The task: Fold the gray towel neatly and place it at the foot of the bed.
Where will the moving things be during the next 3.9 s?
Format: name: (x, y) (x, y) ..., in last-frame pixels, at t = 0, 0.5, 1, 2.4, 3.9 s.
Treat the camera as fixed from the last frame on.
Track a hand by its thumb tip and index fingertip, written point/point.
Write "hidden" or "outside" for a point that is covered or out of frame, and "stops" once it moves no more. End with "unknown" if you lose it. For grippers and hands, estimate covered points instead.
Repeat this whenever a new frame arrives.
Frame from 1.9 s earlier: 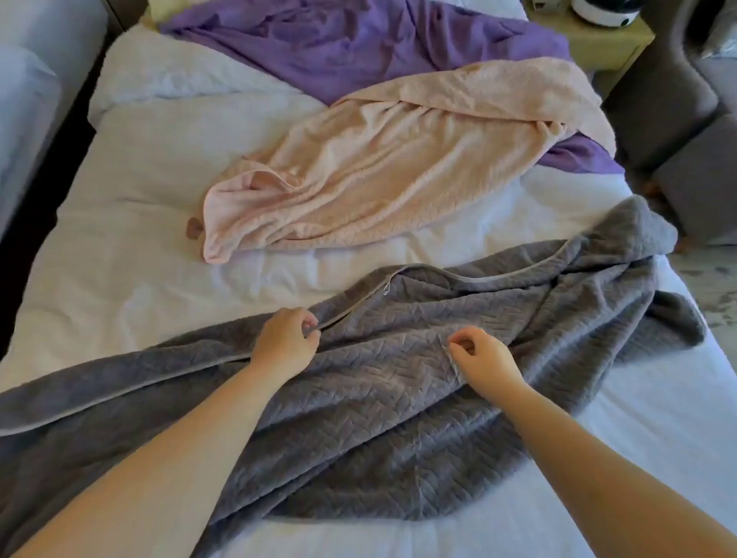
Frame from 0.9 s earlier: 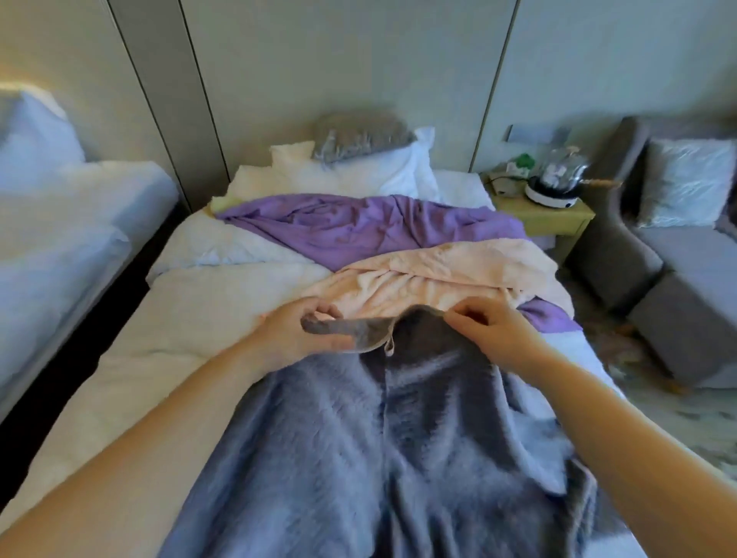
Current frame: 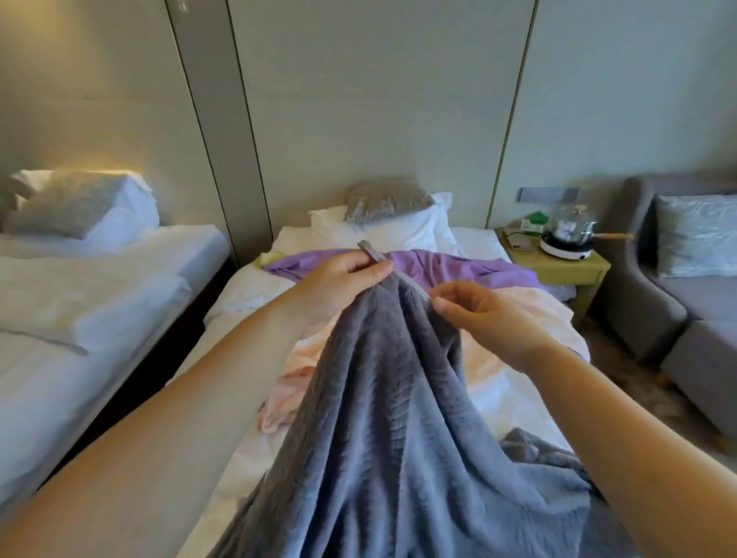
gray towel: (397, 443) (376, 445) (382, 477) (383, 413) (384, 435)
left hand: (391, 264)/(399, 274) (353, 280)/(343, 297) (376, 291)/(378, 272) (349, 210)/(351, 190) (381, 242)/(379, 261)
right hand: (432, 301)/(426, 305) (396, 327)/(398, 341) (380, 311)/(353, 305) (383, 311)/(386, 306) (422, 328)/(428, 334)

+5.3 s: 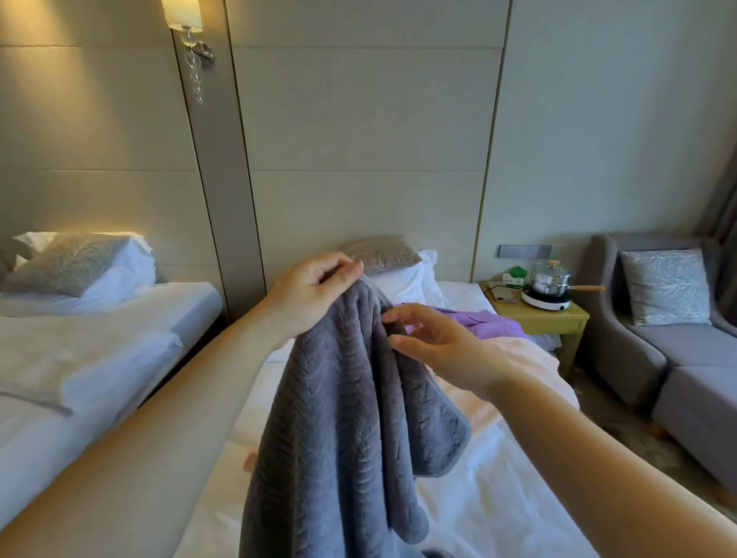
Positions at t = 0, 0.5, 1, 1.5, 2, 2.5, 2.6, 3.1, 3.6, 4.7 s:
gray towel: (343, 431) (338, 426) (398, 462) (386, 459) (371, 454) (376, 449) (382, 447) (387, 450) (388, 440) (393, 463)
left hand: (360, 264)/(364, 282) (298, 239)/(296, 264) (401, 329)/(408, 348) (382, 317)/(397, 326) (383, 344)/(381, 336) (342, 346)/(317, 344) (350, 356)/(336, 349) (390, 338)/(380, 349) (388, 318)/(390, 304) (347, 304)/(351, 307)
right hand: (388, 339)/(380, 319) (401, 384)/(398, 371) (398, 345)/(422, 342) (435, 369)/(444, 370) (415, 357)/(428, 365) (431, 335)/(447, 337) (424, 330)/(444, 330) (439, 348)/(437, 344) (420, 322)/(422, 300) (420, 341)/(425, 359)

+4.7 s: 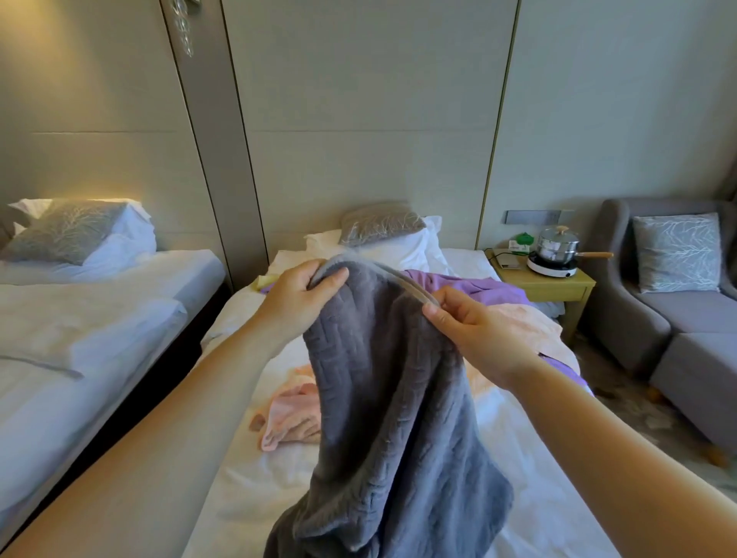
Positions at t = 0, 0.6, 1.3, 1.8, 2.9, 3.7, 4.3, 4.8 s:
gray towel: (394, 426) (385, 443) (387, 367) (409, 421) (378, 401) (396, 419) (392, 413) (394, 421)
left hand: (346, 266)/(350, 269) (396, 321)/(387, 277) (335, 166)/(318, 168) (412, 335)/(419, 288) (296, 289)/(294, 288) (416, 315)/(414, 311) (379, 279)/(387, 283) (424, 327)/(411, 309)
right hand: (423, 304)/(428, 322) (417, 317)/(407, 332) (422, 297)/(435, 296) (410, 304)/(417, 315) (464, 327)/(467, 325) (446, 313)/(444, 307) (432, 313)/(414, 305) (407, 310)/(413, 307)

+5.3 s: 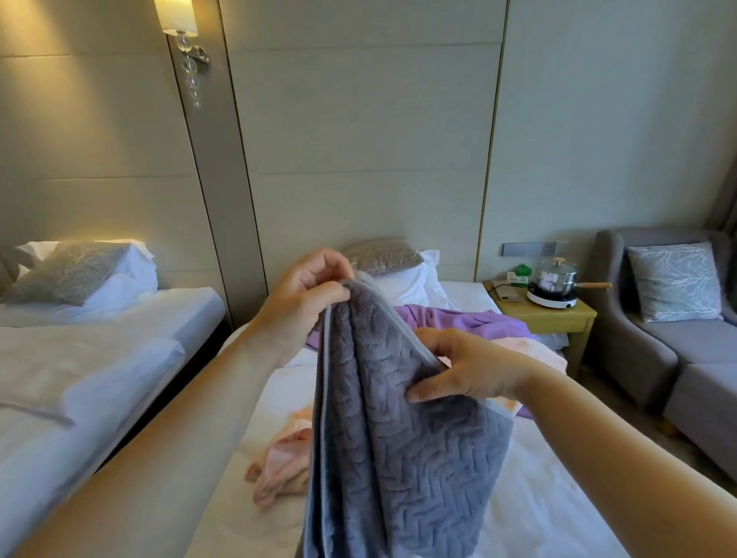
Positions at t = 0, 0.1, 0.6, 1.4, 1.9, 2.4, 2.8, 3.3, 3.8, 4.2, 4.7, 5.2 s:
gray towel: (391, 449) (377, 440) (348, 424) (391, 404) (400, 427) (397, 348) (387, 279) (394, 444) outside outside outside outside
left hand: (346, 295)/(353, 285) (323, 274)/(338, 265) (255, 280)/(266, 264) (245, 279)/(271, 263) (299, 307)/(301, 299) (320, 247)/(325, 241) (314, 222)/(317, 214) (312, 485)/(317, 479) outside outside outside outside
right hand: (407, 391)/(397, 365) (413, 392)/(400, 374) (456, 362)/(479, 368) (501, 257)/(492, 250) (487, 305)/(491, 297) (465, 250)/(460, 245) (466, 237)/(463, 228) (511, 504)/(504, 503) outside outside outside outside

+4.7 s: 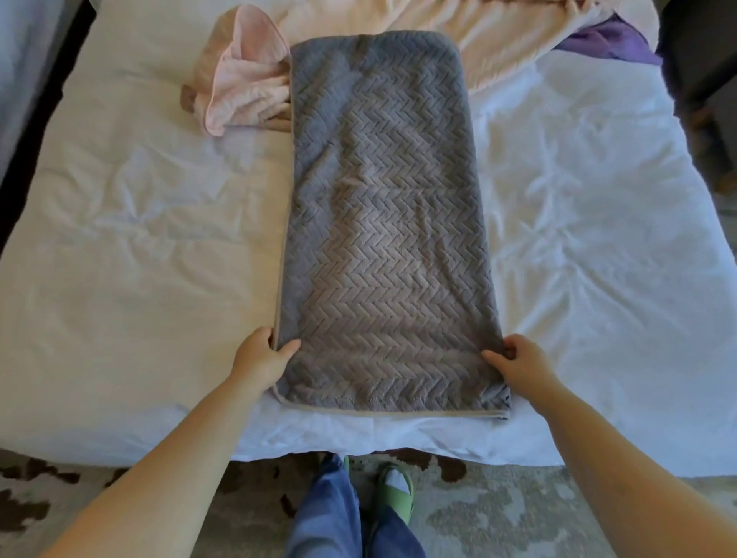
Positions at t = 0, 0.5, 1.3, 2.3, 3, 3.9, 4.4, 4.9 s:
gray towel: (388, 219) (385, 220) (387, 173) (385, 162) (386, 183) (387, 132) (383, 149) (388, 164)
left hand: (298, 339)/(281, 341) (300, 204)/(289, 199) (332, 30)/(331, 38) (318, 37)/(313, 46) (339, 57)/(335, 65) (310, 11)/(304, 15) (307, 16)/(306, 23) (331, 53)/(314, 48)
right hand: (482, 352)/(496, 350) (456, 226)/(482, 232) (440, 71)/(460, 48) (444, 51)/(447, 52) (456, 103)/(464, 94) (477, 4)/(474, 3) (460, 67)/(458, 65) (467, 77)/(459, 84)

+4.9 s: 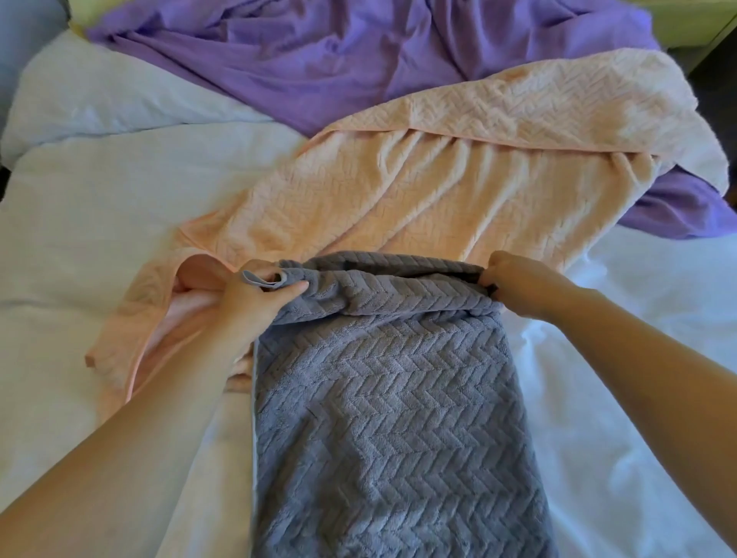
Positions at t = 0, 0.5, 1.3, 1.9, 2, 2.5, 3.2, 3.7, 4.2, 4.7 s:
gray towel: (395, 443) (386, 431) (386, 422) (387, 415) (389, 412) (394, 408) (398, 420) (395, 438) stops
left hand: (302, 280)/(275, 295) (269, 251)/(257, 271) (263, 240)/(255, 261) (262, 237)/(256, 245) (263, 236)/(255, 240) (266, 233)/(263, 237) (278, 240)/(266, 241) (327, 310)/(317, 277) (314, 389)/(296, 352) outside/(327, 507)
right hand: (495, 286)/(482, 289) (491, 235)/(488, 242) (477, 221)/(474, 228) (484, 226)/(477, 237) (489, 212)/(494, 233) (489, 204)/(488, 221) (470, 226)/(491, 218) (439, 301)/(453, 265) (467, 381)/(489, 342) (467, 548)/(483, 488)

